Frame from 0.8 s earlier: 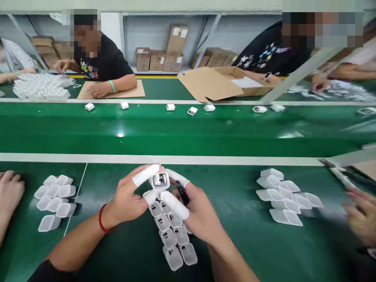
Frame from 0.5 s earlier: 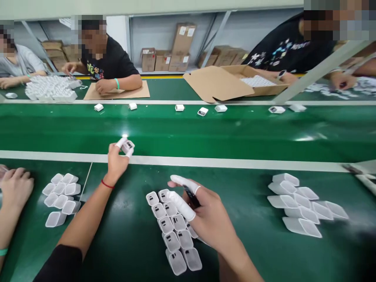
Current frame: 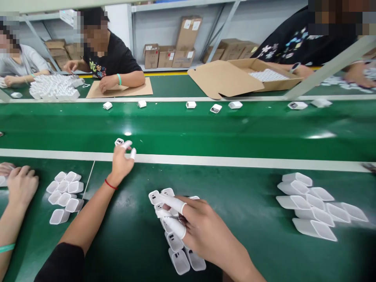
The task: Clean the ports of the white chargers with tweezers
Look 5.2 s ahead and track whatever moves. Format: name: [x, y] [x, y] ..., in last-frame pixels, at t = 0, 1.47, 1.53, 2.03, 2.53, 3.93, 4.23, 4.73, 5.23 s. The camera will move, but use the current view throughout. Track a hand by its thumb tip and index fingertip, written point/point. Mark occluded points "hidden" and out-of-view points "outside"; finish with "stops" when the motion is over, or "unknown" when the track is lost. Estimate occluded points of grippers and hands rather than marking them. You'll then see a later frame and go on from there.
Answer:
black tweezers: [181, 219] hidden hidden hidden [217, 195] [239, 185] [224, 175] [220, 165] [215, 161]
white charger shell: hidden hidden hidden hidden hidden [200, 277] [202, 273] [197, 247] [204, 242]

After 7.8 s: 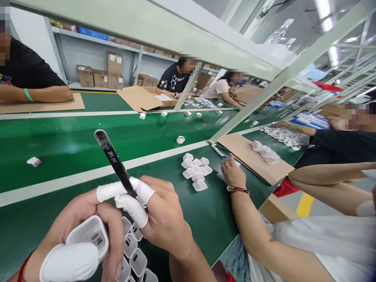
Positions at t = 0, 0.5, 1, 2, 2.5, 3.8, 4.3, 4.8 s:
black tweezers: [117, 166] [113, 163] [100, 159] [90, 172] [88, 176] [82, 165] [111, 174] [110, 159]
white charger shell: [88, 240] [86, 235] [94, 211] [97, 195] [105, 199] [110, 197] [108, 195] [106, 194]
left hand: [95, 252]/[126, 222] [90, 237]/[115, 238] [103, 190]/[117, 198] [115, 184]/[112, 193] [117, 186]/[116, 190] [112, 186]/[114, 182] unknown
right hand: [120, 196]/[123, 194] [121, 195]/[132, 201] [130, 186]/[125, 181] [130, 184]/[133, 192] [136, 183]/[134, 191] [133, 186]/[129, 189] [132, 189]/[132, 195] [133, 190]/[132, 200]

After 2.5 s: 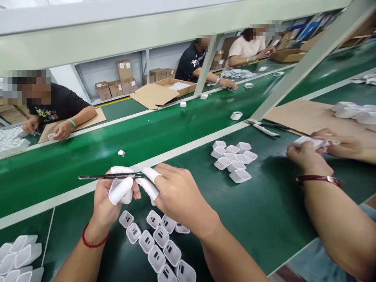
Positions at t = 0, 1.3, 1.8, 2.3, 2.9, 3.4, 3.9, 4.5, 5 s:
black tweezers: [112, 176] [105, 168] [128, 173] [124, 160] [142, 161] [192, 171] [200, 159] [207, 150] [185, 165]
white charger shell: [124, 193] [128, 191] [128, 190] [128, 190] [139, 193] hidden hidden [195, 160] [152, 182]
white-capped charger circuit insert: [122, 153] [122, 153] [122, 153] [122, 153] [122, 153] [122, 153] [209, 123] [190, 141] [165, 165]
right hand: [153, 179]/[153, 186] [151, 182]/[148, 185] [150, 185]/[151, 190] [150, 185]/[151, 194] [153, 177]/[150, 170] [204, 168]/[191, 177] unknown

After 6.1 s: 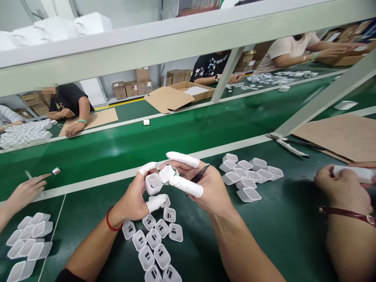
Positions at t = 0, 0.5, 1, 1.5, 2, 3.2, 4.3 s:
black tweezers: [199, 175] [197, 190] [192, 193] [183, 186] [177, 181] [180, 193] [179, 203]
white charger shell: [153, 184] [157, 184] [156, 184] [157, 182] [160, 183] [151, 171] [149, 170]
white-capped charger circuit insert: [167, 174] [164, 184] [161, 185] [163, 184] [163, 182] [151, 171] [151, 170]
left hand: [162, 193]/[156, 164] [159, 192]/[159, 168] [158, 190]/[158, 166] [159, 191]/[160, 168] [164, 191]/[162, 171] [152, 172]/[153, 160] [150, 173]/[149, 159]
right hand: [168, 180]/[165, 159] [167, 192]/[162, 175] [167, 191]/[159, 177] [162, 194]/[155, 176] [154, 186]/[151, 166] [171, 185]/[159, 179] [171, 189]/[163, 189]

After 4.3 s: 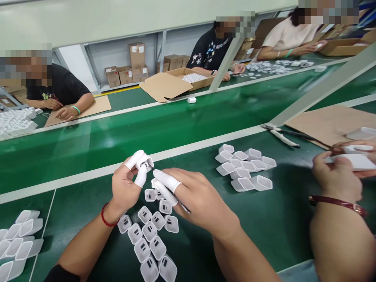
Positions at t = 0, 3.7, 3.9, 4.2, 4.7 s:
black tweezers: [177, 201] hidden outside [315, 222] [331, 234]
white charger shell: [145, 164] hidden hidden hidden [186, 137]

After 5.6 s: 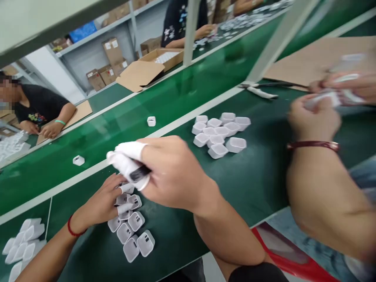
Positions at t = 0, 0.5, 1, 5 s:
black tweezers: [139, 173] [131, 174] [124, 174] hidden
left hand: [126, 205]/[130, 196] [106, 213]/[103, 195] [138, 260]/[137, 219] [237, 135]/[236, 129]

